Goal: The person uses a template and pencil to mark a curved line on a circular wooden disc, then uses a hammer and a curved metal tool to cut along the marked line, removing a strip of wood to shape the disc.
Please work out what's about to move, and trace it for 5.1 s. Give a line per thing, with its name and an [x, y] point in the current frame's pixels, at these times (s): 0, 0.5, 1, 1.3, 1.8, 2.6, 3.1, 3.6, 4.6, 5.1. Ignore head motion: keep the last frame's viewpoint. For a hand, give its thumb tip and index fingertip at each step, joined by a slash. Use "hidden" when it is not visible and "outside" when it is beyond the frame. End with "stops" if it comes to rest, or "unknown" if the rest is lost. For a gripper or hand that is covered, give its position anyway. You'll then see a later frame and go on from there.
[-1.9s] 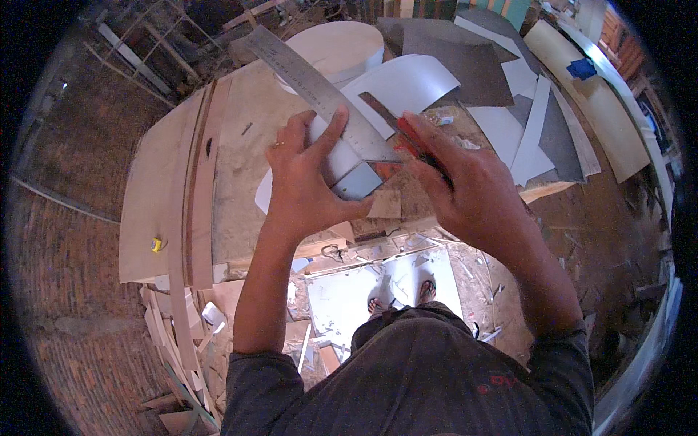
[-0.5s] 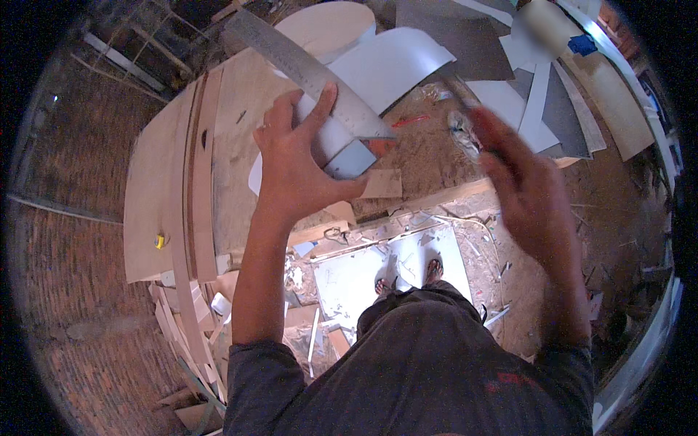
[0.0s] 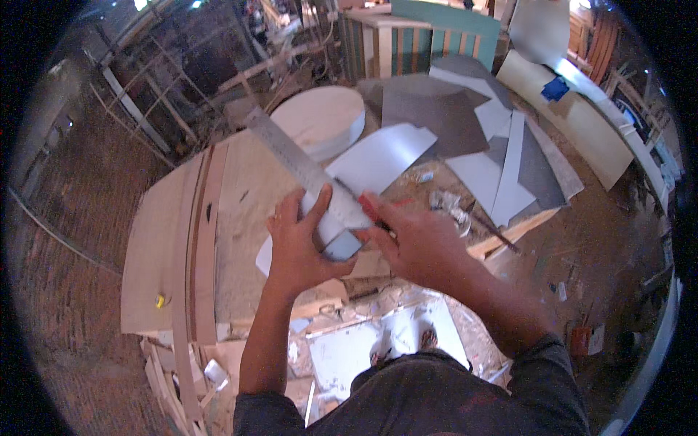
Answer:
metal try square: [309, 174] [301, 172] [311, 175] [309, 177] [311, 175] [311, 167] [305, 162] [306, 159] [313, 164] [313, 165]
red utility knife: [368, 206] [353, 199] [372, 216] [441, 266] [432, 171] [457, 110] [427, 107] [439, 97] [364, 184] [356, 184]
round wooden disc with white edging: [327, 221] [324, 218] [332, 223] [327, 223] [328, 221] [330, 212] [327, 205] [327, 204] [331, 212] [330, 213]
white laminate strip: [388, 153] [388, 153] [388, 153] [388, 153] [388, 153] [421, 90] [400, 51] [434, 55] [384, 155] [384, 155]
left hand: [345, 257]/[327, 189] [339, 258]/[321, 190] [343, 261]/[328, 192] [337, 258]/[318, 191] [346, 255]/[327, 187] [348, 250]/[333, 184] [343, 241]/[328, 174] [342, 240]/[329, 174] [342, 249]/[333, 181] [346, 250]/[335, 181]
right hand: [375, 231]/[371, 193] [360, 233]/[362, 196] [377, 246]/[378, 212] [436, 270]/[434, 240] [409, 173]/[417, 181] [408, 123]/[416, 122] [373, 124]/[388, 126] [403, 109]/[413, 115] [365, 203]/[377, 192] [364, 212]/[375, 193]

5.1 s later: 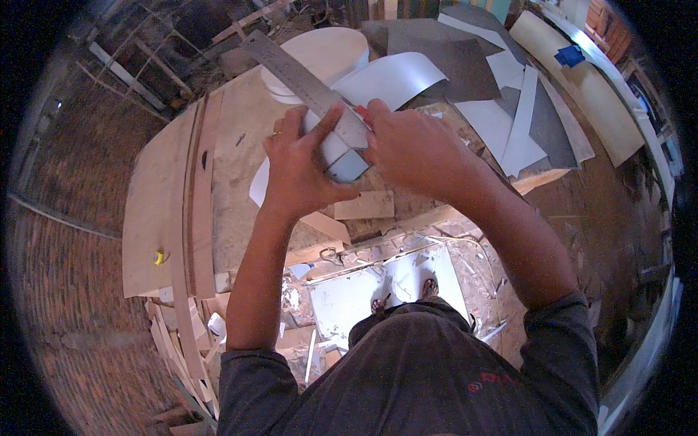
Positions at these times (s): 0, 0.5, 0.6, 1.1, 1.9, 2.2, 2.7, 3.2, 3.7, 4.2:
metal try square: [313, 93] [325, 94] [323, 97] [311, 91] [308, 91] [316, 91] [316, 96] [313, 94] [311, 90] [318, 79]
red utility knife: [362, 112] [388, 133] [394, 141] [401, 129] [357, 109] [373, 123] [440, 199] [456, 76] [485, 34] outside
round wooden disc with white edging: [333, 145] [340, 143] [340, 145] [328, 137] [330, 141] [335, 140] [330, 139] [334, 145] [333, 138] [336, 126]
white laminate strip: [397, 76] [397, 76] [397, 76] [397, 76] [397, 76] [397, 76] [397, 76] [397, 76] [412, 43] [365, 19]
left hand: [349, 186]/[338, 109] [353, 182]/[341, 107] [350, 182]/[340, 109] [343, 175]/[329, 103] [346, 180]/[332, 106] [348, 175]/[338, 102] [346, 179]/[332, 105] [350, 185]/[338, 110] [346, 174]/[334, 106] [349, 160]/[336, 92]
right hand: [370, 142]/[383, 123] [392, 148]/[397, 134] [395, 154]/[398, 143] [400, 141]/[407, 132] [364, 129]/[377, 116] [378, 139]/[384, 125] [449, 207]/[450, 198] [430, 65]/[431, 86] [441, 27]/[449, 31] outside

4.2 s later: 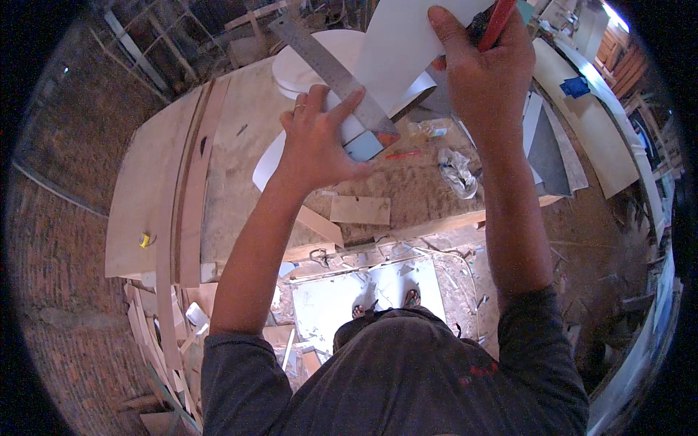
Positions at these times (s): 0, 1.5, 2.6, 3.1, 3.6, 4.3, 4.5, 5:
metal try square: [338, 80] [308, 71] [440, 161] [426, 152] stops
red utility knife: [496, 24] [472, 158] stops
hammer with wooden handle: hidden hidden [502, 200] [490, 196] [504, 195] [443, 68] [342, 8] [309, 4]
round wooden disc with white edging: [351, 129] [336, 93] [340, 96] [334, 88] [330, 83] [311, 93] [303, 93] [305, 93]
white laminate strip: [414, 33] [464, 118] [379, 45] stops
left hand: [359, 164]/[356, 96] [323, 162]/[317, 86] [278, 81]/[302, 43] [269, 89]/[280, 50] [277, 87]/[286, 48] [290, 96]/[280, 51] [284, 89]/[263, 55] [289, 88]/[267, 53]
right hand: [437, 10]/outside [462, 157]/[473, 149] [438, 183]/[434, 183] [475, 204]/[483, 201] [497, 195]/[500, 187] [436, 75]/[443, 60] [364, 36]/[356, 16] [321, 33]/[306, 22]

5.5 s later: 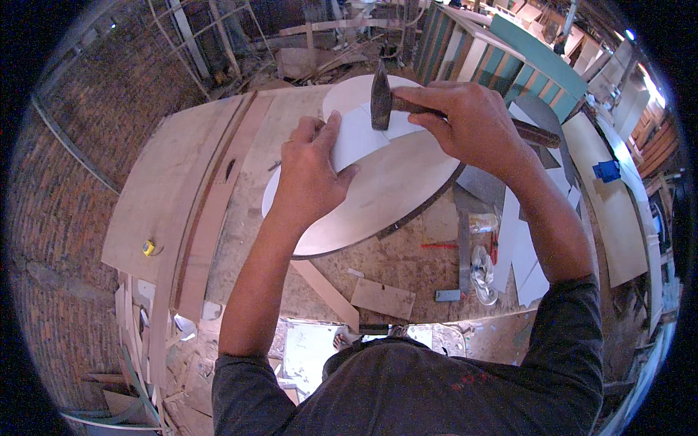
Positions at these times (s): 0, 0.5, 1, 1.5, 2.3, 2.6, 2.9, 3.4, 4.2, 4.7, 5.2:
hammer with wooden handle: [438, 112] [421, 92] [418, 96] [426, 115] [436, 120] [437, 107] [418, 96] [502, 172] [518, 299] stops
round wooden disc with white edging: [369, 185] [370, 179] [367, 180] [366, 184] [365, 184] [365, 182] [363, 185] [382, 183] [405, 173] [361, 185] [328, 170]
left hand: [350, 168]/[333, 115] [352, 167]/[337, 115] [350, 169]/[333, 117] [350, 165]/[335, 116] [348, 165]/[332, 117] [350, 166]/[331, 116] [346, 166]/[326, 117] [315, 164]/[336, 110] [343, 130]/[354, 86] [342, 136]/[321, 79] [277, 146]/[280, 97]
right hand: [416, 116]/[400, 90] [400, 96]/[382, 72] [397, 101]/[382, 79] [404, 115]/[385, 92] [416, 119]/[398, 97] [414, 109]/[397, 83] [391, 100]/[377, 80] [486, 169]/[488, 160] [476, 282]/[485, 263] [355, 296]/[360, 284] [342, 238]/[325, 242]

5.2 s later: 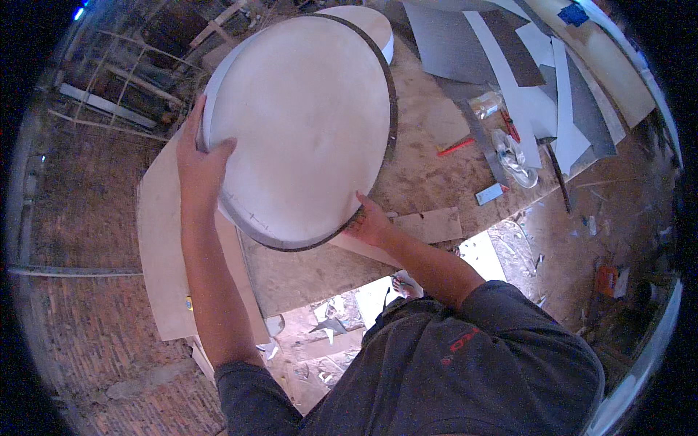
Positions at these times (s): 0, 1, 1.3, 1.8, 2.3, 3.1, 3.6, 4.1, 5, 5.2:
metal try square: [483, 147] [483, 147] [483, 147] [483, 147] [483, 147] [487, 144] [543, 189] [552, 279] [487, 250] [489, 244]
round wooden disc with white edging: [300, 131] [321, 169] [381, 229] [393, 239] [388, 234] [395, 235] stops
left hand: [232, 141]/[206, 96] [227, 252]/[204, 237] [290, 245]/[287, 234] [307, 250]/[307, 243] [314, 241]/[287, 229] [394, 237]/[358, 208] [399, 232]/[362, 202] [400, 227]/[365, 198] [392, 226]/[340, 193] [393, 230]/[342, 193]
right hand: [356, 188]/[342, 200] [481, 159]/[447, 150] [492, 233]/[461, 222] [491, 242]/[461, 234] [481, 232]/[480, 232] [486, 175]/[495, 162] [534, 220]/[539, 206] [553, 320]/[574, 298] [500, 229]/[493, 231] [499, 226]/[493, 225]

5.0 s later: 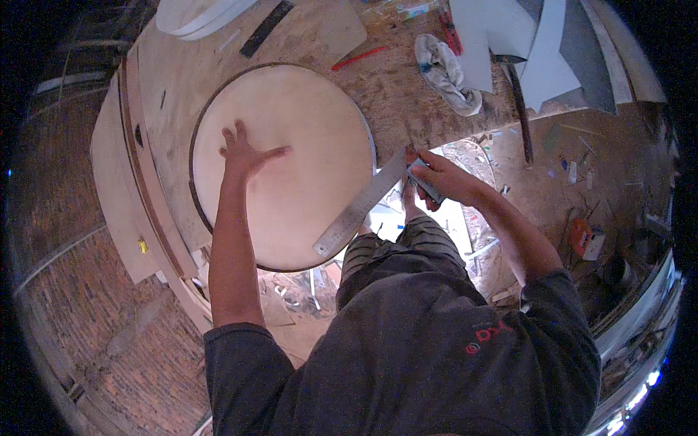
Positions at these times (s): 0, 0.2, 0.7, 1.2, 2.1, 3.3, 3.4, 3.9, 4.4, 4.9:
metal try square: [368, 198] [373, 185] [363, 184] [375, 192] [334, 152] [328, 118] [328, 119] [316, 148] [393, 180] [571, 209]
thin dark edge trimming: hidden hidden hidden hidden [350, 133] [335, 124] [334, 127] [313, 115] [324, 137] [324, 137]
right hand: [412, 164]/[407, 164] [411, 159]/[408, 156] [392, 160]/[391, 159] [406, 169]/[404, 174] [377, 142]/[378, 146] [372, 106]/[377, 110] [371, 107]/[376, 112] [372, 136]/[380, 145] [512, 152]/[481, 168] [578, 247]/[567, 215]

